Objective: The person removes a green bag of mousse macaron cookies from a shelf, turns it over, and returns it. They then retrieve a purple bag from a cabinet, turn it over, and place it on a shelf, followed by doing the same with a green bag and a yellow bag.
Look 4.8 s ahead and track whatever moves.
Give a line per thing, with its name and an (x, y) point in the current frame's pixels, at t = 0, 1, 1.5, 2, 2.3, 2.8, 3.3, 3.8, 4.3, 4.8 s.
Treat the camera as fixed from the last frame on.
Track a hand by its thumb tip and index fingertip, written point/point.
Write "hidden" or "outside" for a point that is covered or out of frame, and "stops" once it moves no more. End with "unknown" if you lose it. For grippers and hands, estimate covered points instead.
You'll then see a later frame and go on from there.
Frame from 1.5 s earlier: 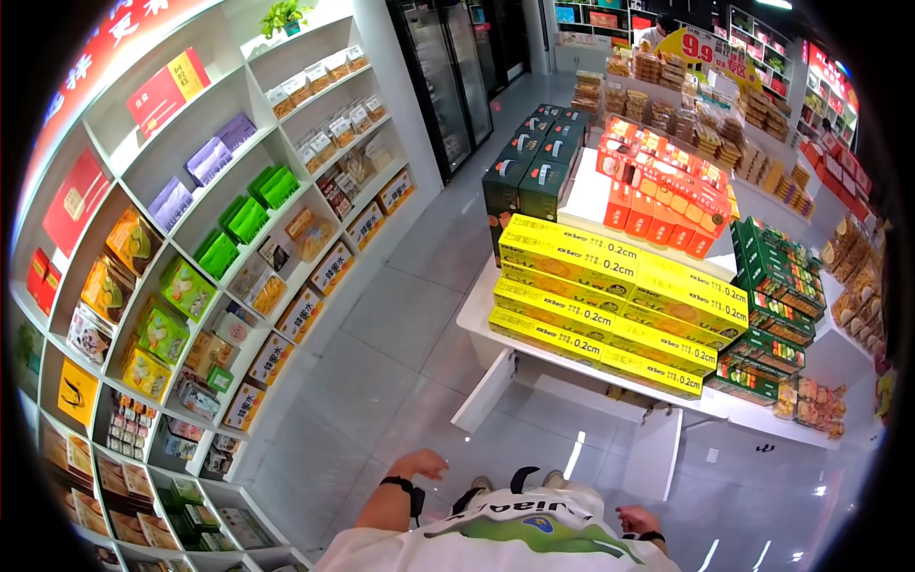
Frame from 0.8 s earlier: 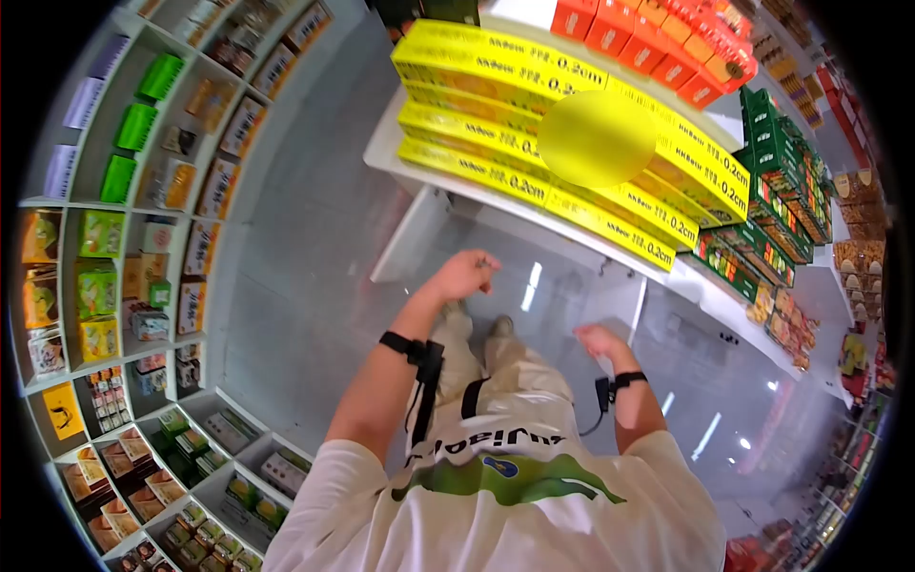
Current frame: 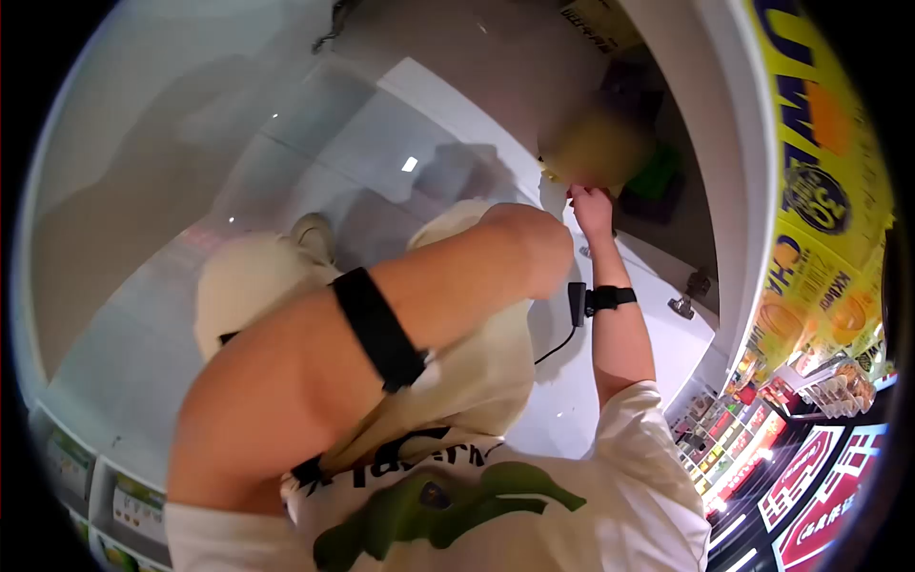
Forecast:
purple beef jerky bag: hidden hidden hidden hidden hidden (668, 208) (673, 185) (598, 235) (573, 353) hidden
left hand: (528, 268)/(521, 265) (426, 223)/(424, 213) (390, 231)/(385, 218) (408, 257)/(406, 234) (422, 267)/(420, 244) (464, 259)/(463, 247) (512, 249)/(511, 224) (623, 210)/(554, 122) (605, 342)/(598, 312) unknown
right hand: (574, 181)/(569, 176) (652, 216)/(654, 210) (656, 213)/(661, 213) (651, 210)/(654, 212) (647, 208)/(649, 208) (680, 213)/(684, 214) (724, 240)/(729, 226) (674, 239)/(671, 227) (647, 347)/(611, 317) unknown

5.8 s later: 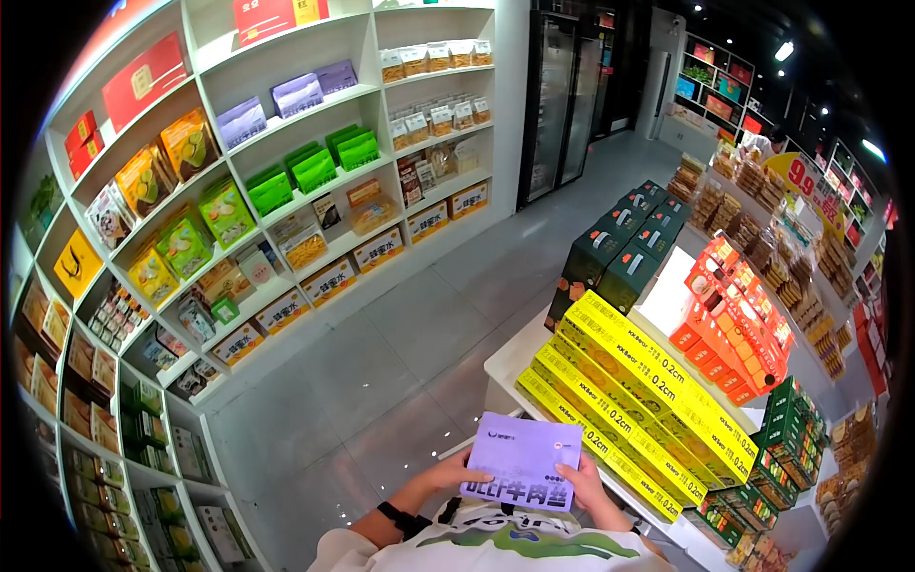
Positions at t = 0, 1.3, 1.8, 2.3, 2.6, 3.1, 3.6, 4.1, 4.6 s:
purple beef jerky bag: (523, 460) (273, 463) (238, 386) (253, 280) (273, 239) (293, 172) (340, 109) (350, 81) (346, 76)
left hand: (491, 477)/(494, 450) (275, 501)/(279, 476) (245, 435)/(250, 410) (244, 317)/(248, 301) (261, 263)/(267, 256) (280, 191)/(286, 182) (329, 122)/(324, 118) (338, 87)/(330, 82) (341, 87)/(337, 77)
right hand: (558, 464)/(558, 450) (319, 481)/(323, 455) (275, 392)/(282, 378) (280, 296)/(288, 288) (295, 254)/(307, 247) (312, 182)/(324, 176) (359, 109)/(363, 104) (364, 78)/(369, 69) (364, 81)/(362, 71)

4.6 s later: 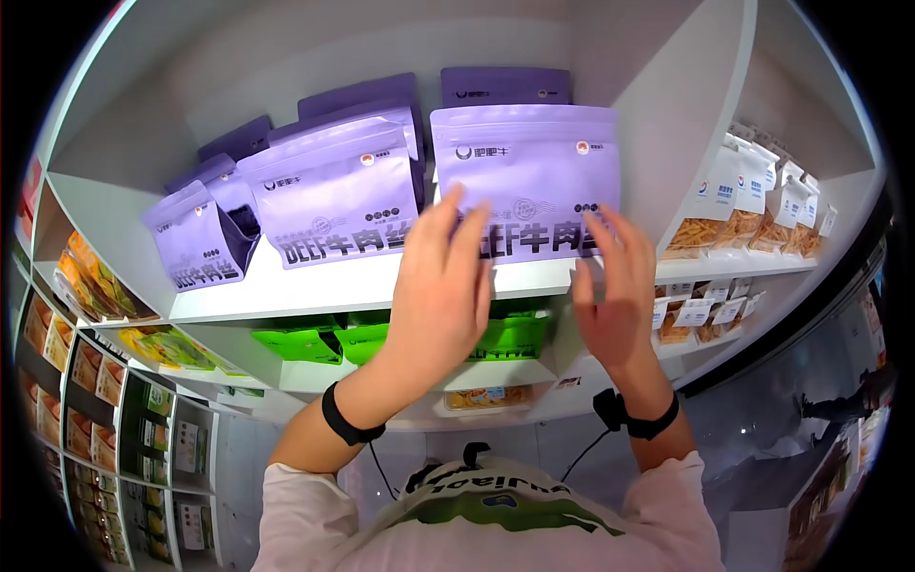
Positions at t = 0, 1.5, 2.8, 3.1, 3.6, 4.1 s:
purple beef jerky bag: (526, 183) (517, 136) stops
left hand: (477, 255)/(472, 200) (508, 222)/(467, 208) (359, 246)/(354, 243) (279, 283)/(273, 280) (217, 280)/(190, 273) (220, 266)/(192, 253)
right hand: (591, 257)/(606, 211) (529, 219)/(540, 196) (516, 249)/(505, 233) (515, 251)/(504, 241) (337, 285)/(336, 279) (315, 264)/(315, 251)

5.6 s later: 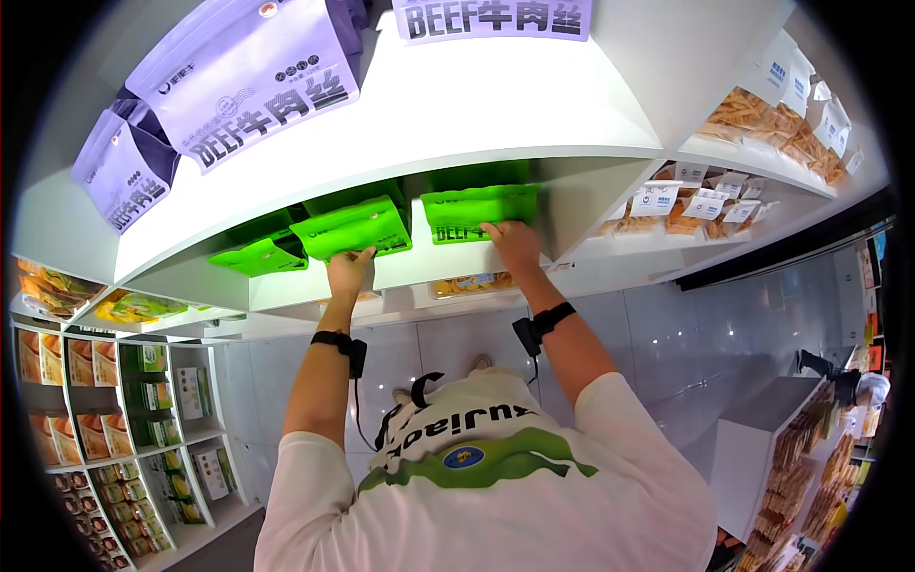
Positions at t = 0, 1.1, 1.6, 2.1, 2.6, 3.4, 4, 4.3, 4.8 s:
left hand: (372, 246)/(361, 257) (285, 277)/(278, 289) (279, 251)/(270, 263) (279, 258)/(272, 268) (291, 278)/(281, 296) (333, 452)/(335, 456) (323, 508)/(327, 510) (324, 521)/(329, 523) (309, 549)/(315, 545)
right hand: (483, 223)/(499, 239) (434, 246)/(445, 246) (345, 251)/(362, 253) (350, 235)/(366, 241) (370, 256)/(381, 261) (508, 394)/(513, 397) (388, 418)/(394, 416) (348, 416)/(354, 414) (237, 415)/(242, 413)

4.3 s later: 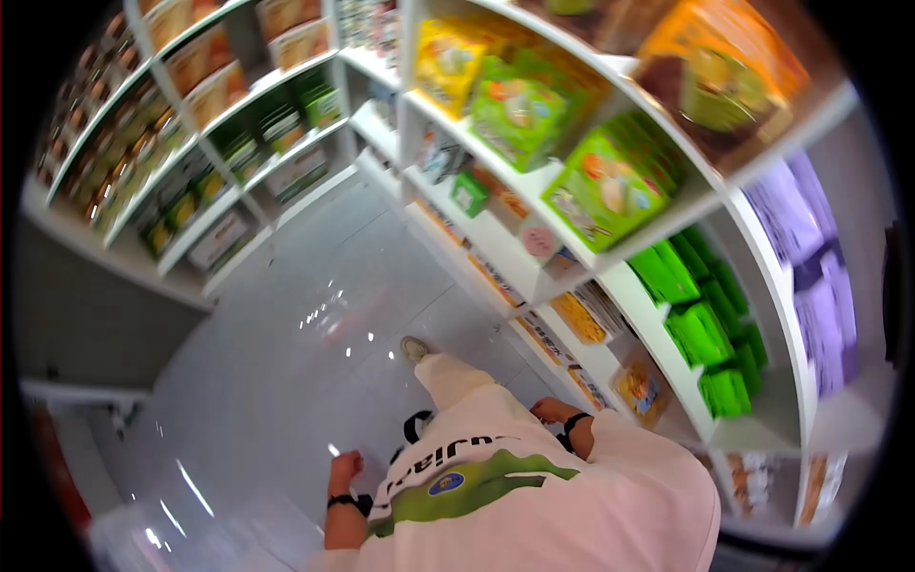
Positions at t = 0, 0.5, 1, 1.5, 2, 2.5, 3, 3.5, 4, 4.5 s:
left hand: (354, 448)/(357, 455) (315, 464)/(330, 467) (340, 497)/(340, 491) (225, 521)/(227, 515) (233, 571)/(236, 569) outside outside outside outside outside
right hand: (526, 408)/(526, 410) (396, 276)/(398, 279) (298, 299)/(304, 300) (236, 350)/(243, 351) (149, 444)/(154, 446) (184, 509)/(187, 508) (256, 546)/(259, 545) (263, 542)/(266, 541) stops

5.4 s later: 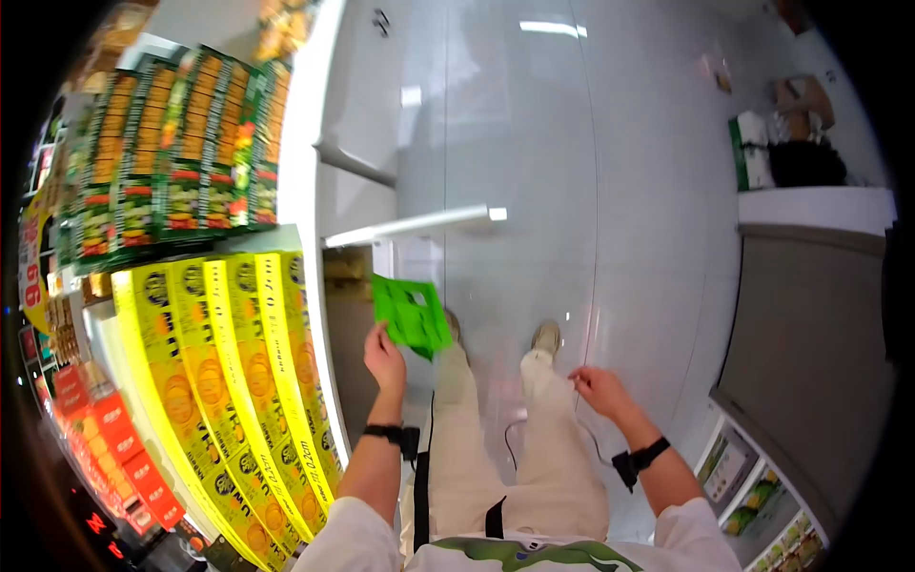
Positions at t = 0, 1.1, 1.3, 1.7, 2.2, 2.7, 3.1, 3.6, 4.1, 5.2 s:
green beef jerky bag: (410, 315) outside outside outside outside outside outside outside outside outside
left hand: (383, 328)/(384, 319) outside outside outside outside outside outside outside outside outside
right hand: (579, 377)/(575, 372) outside outside outside outside outside outside outside outside outside

